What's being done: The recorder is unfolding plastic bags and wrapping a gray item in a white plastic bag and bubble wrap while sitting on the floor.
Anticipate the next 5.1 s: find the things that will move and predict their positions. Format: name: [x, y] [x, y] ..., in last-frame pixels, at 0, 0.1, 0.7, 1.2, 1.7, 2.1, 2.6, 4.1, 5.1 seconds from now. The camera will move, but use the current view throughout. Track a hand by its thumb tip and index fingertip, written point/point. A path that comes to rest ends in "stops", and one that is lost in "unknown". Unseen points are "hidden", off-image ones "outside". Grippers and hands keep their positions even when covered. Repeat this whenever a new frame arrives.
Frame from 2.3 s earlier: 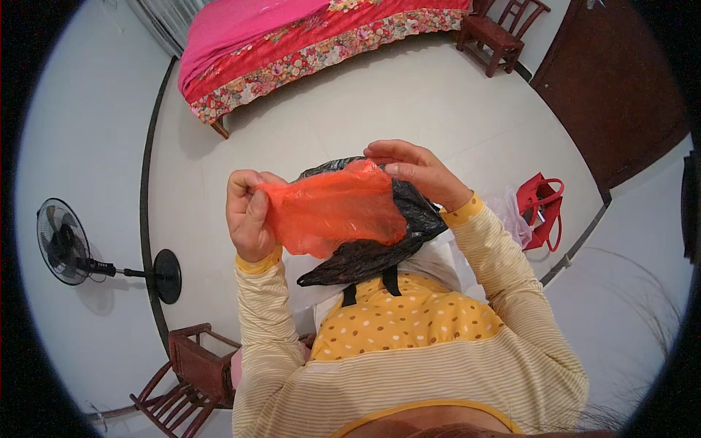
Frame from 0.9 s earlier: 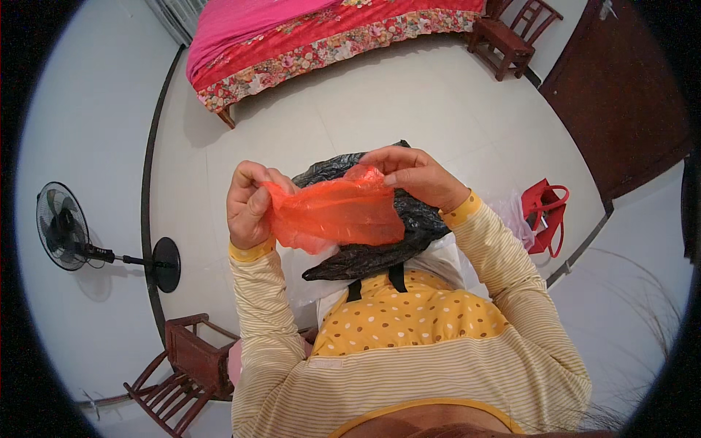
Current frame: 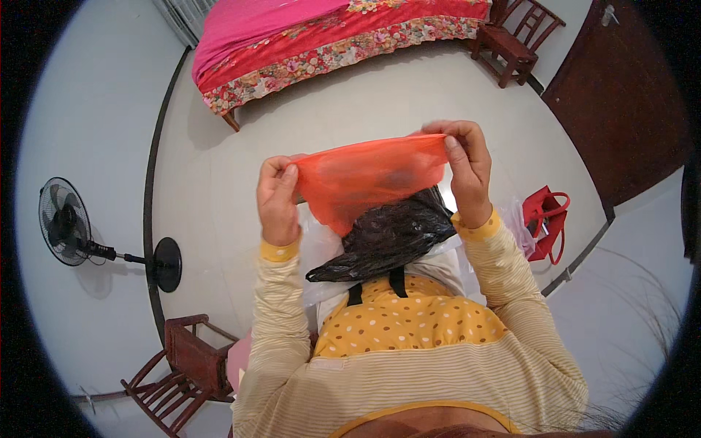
orange plastic bag: [369, 177] [371, 176] [408, 177] [373, 168] [401, 210] [388, 200] [384, 194] [440, 197] [440, 197]
small clear plastic bag: hidden hidden hidden hidden hidden hidden hidden [460, 271] [485, 262]
left hand: [293, 167]/[293, 163] [292, 163]/[295, 159] [353, 198]/[338, 157] [300, 120]/[298, 89] [394, 180]/[402, 154] [414, 211]/[408, 179] [417, 206]/[419, 180] [445, 247]/[464, 224] [479, 260]/[484, 227]
right hand: [443, 144]/[442, 136] [454, 145]/[450, 140] [494, 133]/[488, 127] [451, 178]/[444, 172] [442, 217]/[440, 209] [447, 218]/[446, 206] [415, 214]/[416, 187] [441, 297]/[457, 272] [515, 254]/[513, 251]

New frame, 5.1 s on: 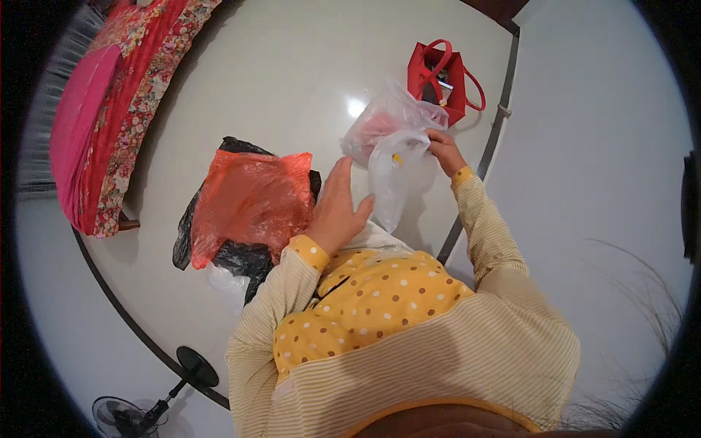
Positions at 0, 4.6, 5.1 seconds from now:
small clear plastic bag: [394, 175] [378, 199] [391, 197]
small yellow scrap: [396, 159] [415, 125] [403, 144]
left hand: [369, 198]/[348, 160] [378, 215]/[381, 202] [381, 222]/[384, 210]
right hand: [421, 145]/[417, 142] [437, 121]/[436, 117] [417, 119]/[418, 115]

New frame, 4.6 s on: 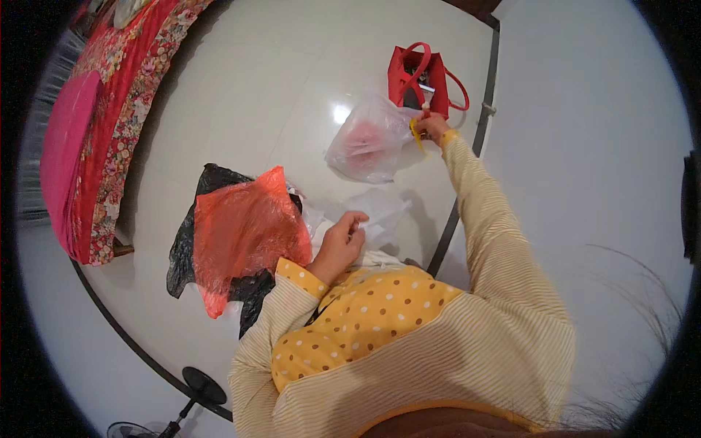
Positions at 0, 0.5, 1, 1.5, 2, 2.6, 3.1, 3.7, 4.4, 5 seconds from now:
orange plastic bag: [248, 233] [248, 233] [248, 233] [248, 233] [248, 233] [237, 229] [224, 235] [226, 223] [235, 224] [228, 230]
small clear plastic bag: [376, 214] [389, 211] [369, 213] [356, 205] [377, 207] hidden hidden hidden hidden hidden
translucent bag with red contents: [370, 140] [382, 134] [350, 162] [336, 159] [367, 153] [278, 268] stops
small yellow scrap: [415, 129] [403, 150] [392, 169] hidden hidden hidden hidden hidden hidden hidden
left hand: [376, 230]/[378, 217] [379, 236]/[382, 223] [379, 236]/[381, 225] [382, 233]/[384, 224] [381, 236]/[387, 224] [289, 266]/[276, 248] [283, 258]/[268, 229] [280, 252]/[270, 226] [289, 259]/[282, 234] [313, 260]/[274, 229]
right hand: [438, 125]/[437, 120] [418, 121]/[419, 117] [386, 162]/[388, 164] [374, 142]/[368, 148] [411, 118]/[406, 111] [309, 176]/[285, 168] [304, 214]/[291, 210] [313, 203]/[287, 204] [321, 229]/[297, 226] [311, 232]/[293, 224]

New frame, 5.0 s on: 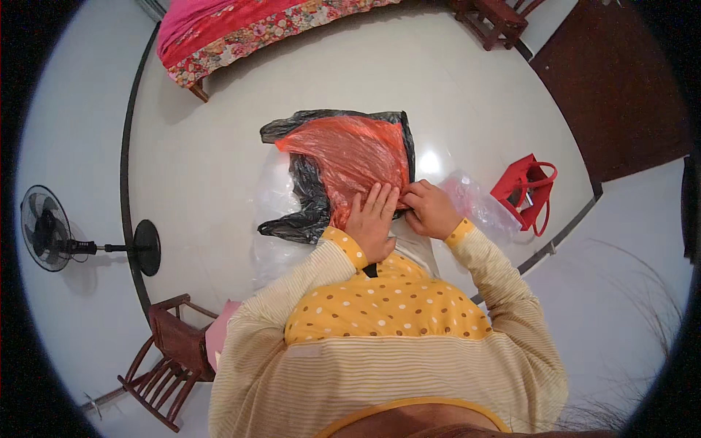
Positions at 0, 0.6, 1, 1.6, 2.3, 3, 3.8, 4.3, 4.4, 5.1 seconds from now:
orange plastic bag: [353, 159] [354, 153] [354, 165] [353, 176] [355, 194] [354, 205] [357, 187] [352, 183] [351, 183] [317, 178]
black plastic bag: [311, 195] [309, 181] [314, 191] [353, 140] [366, 160] [326, 168] [370, 155] [376, 155] [374, 160] [331, 155]
large white plastic bag: [274, 203] [274, 203] [274, 203] [270, 191] [277, 195] [282, 198] [280, 195] [283, 194] [282, 193] [390, 208]
left hand: [391, 236]/[393, 189] [369, 217]/[372, 184] [382, 223]/[385, 193] [387, 236]/[392, 212] [393, 239]/[390, 223] [405, 254]/[404, 240] [406, 232]/[400, 213] [402, 229]/[409, 201] [400, 224]/[409, 201] [381, 196]/[388, 186]
right hand: [410, 215]/[404, 199] [396, 203]/[390, 188] [430, 164]/[416, 176] [417, 142]/[409, 137] [421, 144]/[414, 128] [352, 180]/[337, 172] [424, 146]/[415, 150] [416, 144]/[403, 126] [418, 151]/[402, 132] [425, 199]/[389, 167]

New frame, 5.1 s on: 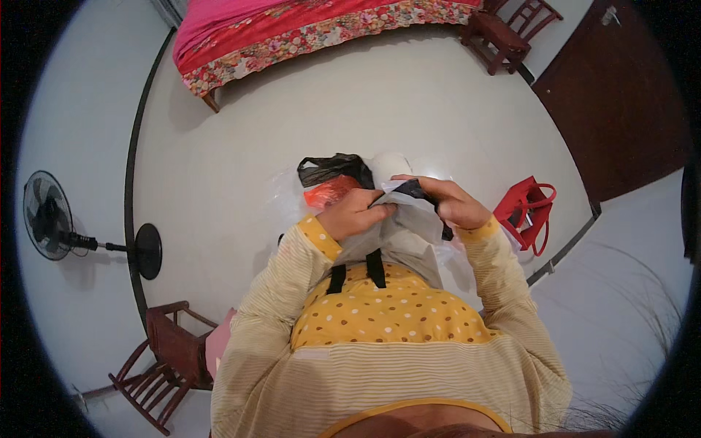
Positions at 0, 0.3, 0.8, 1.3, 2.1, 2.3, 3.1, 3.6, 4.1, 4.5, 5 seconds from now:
orange plastic bag: [332, 192] [340, 196] [356, 177] [368, 192] [389, 219] [379, 225] hidden hidden hidden hidden hidden
black plastic bag: [345, 171] [356, 175] [363, 162] [356, 197] [342, 208] [352, 215] hidden hidden hidden hidden hidden
large white plastic bag: [400, 221] [409, 216] [373, 202] [368, 230] [375, 242] [365, 245] [372, 203] [354, 201] [351, 201] [319, 208] [350, 200]
left hand: [390, 211]/[397, 203] [400, 234]/[399, 212] [264, 235]/[275, 226] [273, 237]/[268, 229] [337, 247]/[343, 220] [337, 240]/[340, 227] [327, 181]/[328, 172] [311, 171]/[310, 166] [305, 168]/[299, 154] [382, 197]/[368, 173] [343, 186]/[325, 172]
right hand: [432, 214]/[400, 184] [427, 199]/[417, 188] [465, 173]/[459, 165] [442, 200]/[438, 195] [448, 230]/[432, 212] [445, 238]/[428, 223] [431, 168]/[425, 166] [403, 159]/[406, 160] stops

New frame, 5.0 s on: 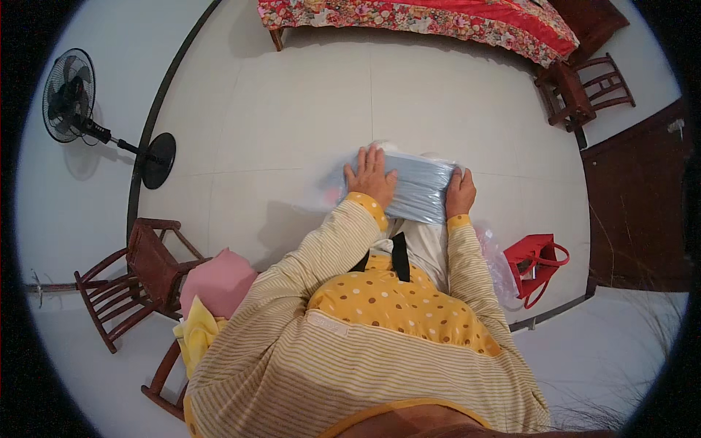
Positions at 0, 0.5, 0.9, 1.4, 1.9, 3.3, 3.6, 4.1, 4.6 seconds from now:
large white plastic bag: [394, 189] [384, 190] [393, 188] [393, 182] [418, 163] [391, 185] [387, 182] [387, 178] [393, 180]
left hand: [392, 173]/[378, 152] [343, 180]/[353, 186] [306, 189]/[301, 180] [400, 226]/[410, 227] [363, 127]/[374, 118] [374, 238]/[385, 227] [364, 216]/[370, 210] [357, 216]/[376, 190] [372, 227]/[381, 193]
right hand: [457, 168]/[458, 173] [454, 165]/[453, 172] [462, 171]/[461, 174] [472, 180]/[466, 182] [483, 184]/[476, 178] [423, 240]/[420, 223] [418, 216]/[418, 213] [416, 200]/[419, 203] [459, 201]/[462, 182]

